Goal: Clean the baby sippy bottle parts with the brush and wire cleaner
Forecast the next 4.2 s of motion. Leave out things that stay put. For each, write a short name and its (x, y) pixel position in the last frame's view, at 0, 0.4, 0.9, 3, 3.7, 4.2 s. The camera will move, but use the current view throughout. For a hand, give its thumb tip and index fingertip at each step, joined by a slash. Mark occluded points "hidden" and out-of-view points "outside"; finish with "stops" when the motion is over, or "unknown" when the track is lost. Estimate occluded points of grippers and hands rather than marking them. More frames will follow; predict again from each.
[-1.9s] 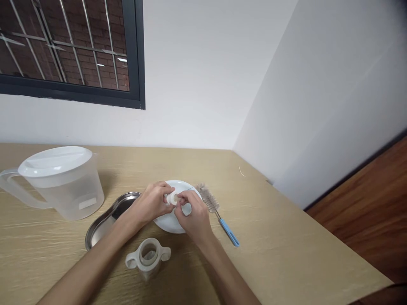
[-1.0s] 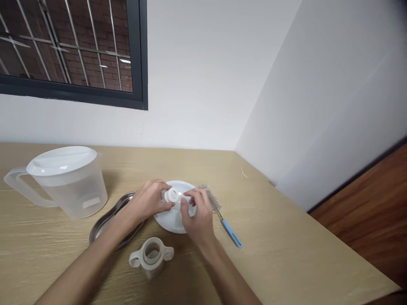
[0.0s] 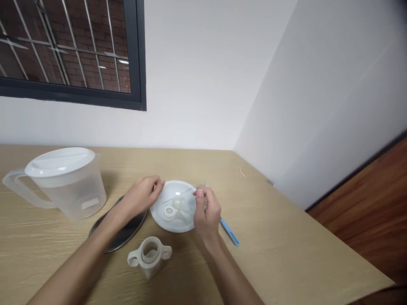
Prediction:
translucent pitcher with white lid: (68, 183) (68, 183) (68, 183) (24, 258) (103, 238) (110, 241)
left hand: (164, 181)/(160, 192) (106, 161)/(107, 191) (12, 205)/(21, 240) outside (143, 209)/(108, 219) (152, 213)/(114, 223)
right hand: (200, 192)/(194, 196) (196, 194)/(197, 209) (196, 197)/(194, 213) stops

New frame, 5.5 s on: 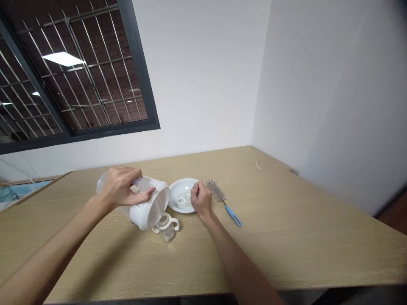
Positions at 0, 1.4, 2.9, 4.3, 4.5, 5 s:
translucent pitcher with white lid: (137, 202) (136, 203) (133, 188) (150, 187) (166, 189) (158, 178)
left hand: (151, 187)/(133, 188) (150, 186)/(132, 187) (129, 161)/(121, 172) (169, 169)/(156, 172) (183, 170)/(170, 172) (175, 160)/(163, 163)
right hand: (195, 186)/(193, 191) (192, 187)/(192, 197) (200, 181)/(200, 191) (205, 180)/(204, 190) stops

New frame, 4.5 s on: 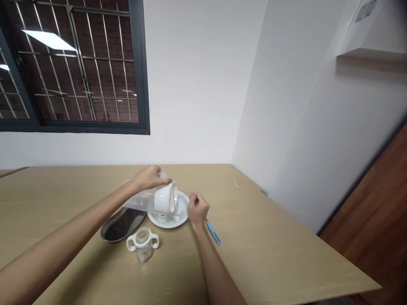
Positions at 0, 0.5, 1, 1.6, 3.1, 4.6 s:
translucent pitcher with white lid: (151, 199) (144, 186) (150, 195) (138, 192) (145, 188) (143, 184)
left hand: (172, 180)/(157, 181) (165, 169)/(151, 171) (170, 179)/(157, 178) (164, 177)/(151, 176) (172, 176)/(161, 175) (166, 173)/(155, 173)

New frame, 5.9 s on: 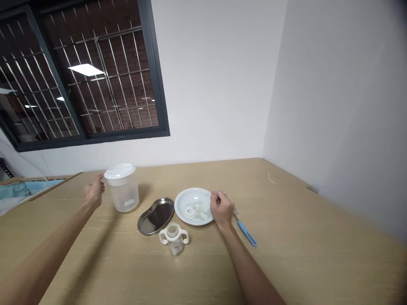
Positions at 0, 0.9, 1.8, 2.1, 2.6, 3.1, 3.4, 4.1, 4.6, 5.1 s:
bottle brush with blue handle: (238, 221) (238, 221) (238, 221) (238, 221) (238, 218) (240, 219) (243, 210) (236, 212) (230, 208) (193, 195)
clear dome bottle cap: (198, 206) (198, 206) (198, 206) (198, 206) (198, 206) (198, 206) (198, 206) (199, 203) (175, 198) (161, 197)
right hand: (214, 192)/(214, 202) (211, 193)/(212, 204) (189, 209)/(196, 223) (223, 188)/(228, 202) (234, 217)/(241, 221) (236, 221)/(240, 227) (240, 214)/(241, 222) (236, 215)/(239, 220) (230, 214)/(232, 219) (192, 201)/(195, 200)

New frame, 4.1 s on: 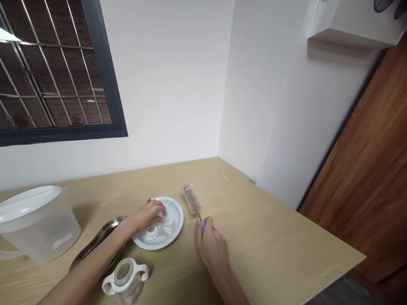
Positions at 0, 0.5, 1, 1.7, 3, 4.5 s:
bottle brush with blue handle: (200, 217) (193, 215) (151, 211) (153, 217) (155, 216) (149, 228)
clear dome bottle cap: (162, 216) (129, 219) (107, 222) (111, 225) (109, 223) (110, 228)
left hand: (163, 217)/(164, 218) (125, 223)/(125, 224) (97, 231)/(101, 215) (107, 233)/(105, 220) (106, 234)/(107, 221) (108, 234)/(105, 225)
right hand: (200, 223)/(203, 228) (194, 225)/(196, 230) (151, 221)/(155, 218) (153, 228)/(156, 225) (153, 228)/(155, 226) (150, 234)/(151, 232)

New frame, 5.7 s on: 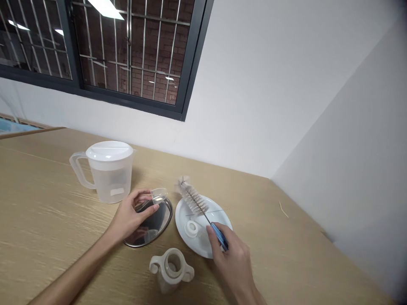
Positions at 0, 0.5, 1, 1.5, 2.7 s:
left hand: (157, 205)/(151, 193) (154, 198)/(154, 195) (153, 197)/(160, 199) (155, 198)/(161, 198) (154, 198)/(153, 190)

